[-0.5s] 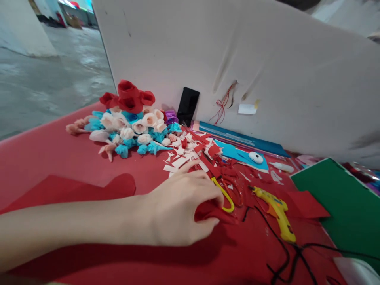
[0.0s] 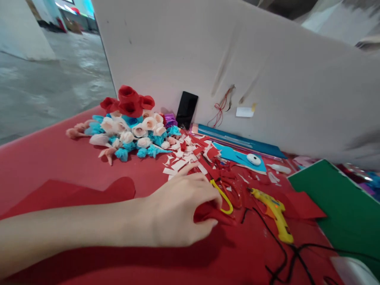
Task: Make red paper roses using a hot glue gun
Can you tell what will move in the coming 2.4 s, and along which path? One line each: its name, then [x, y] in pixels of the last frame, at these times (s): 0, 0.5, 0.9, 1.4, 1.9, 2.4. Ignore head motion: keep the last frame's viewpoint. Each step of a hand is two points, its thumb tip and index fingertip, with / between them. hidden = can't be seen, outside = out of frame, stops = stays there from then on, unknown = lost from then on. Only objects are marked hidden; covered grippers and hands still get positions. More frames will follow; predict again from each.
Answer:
red paper rose: [210, 212] [211, 224] [213, 226] [212, 223] [198, 152] [187, 143]
white thread spool: [254, 159] [254, 159] [254, 159] [255, 157] [226, 162] [187, 174]
left hand: [212, 220]/[218, 215] [212, 229]/[219, 225] [215, 231]/[220, 228] [216, 226]/[219, 224] [200, 149]/[195, 148] [191, 140]/[188, 139]

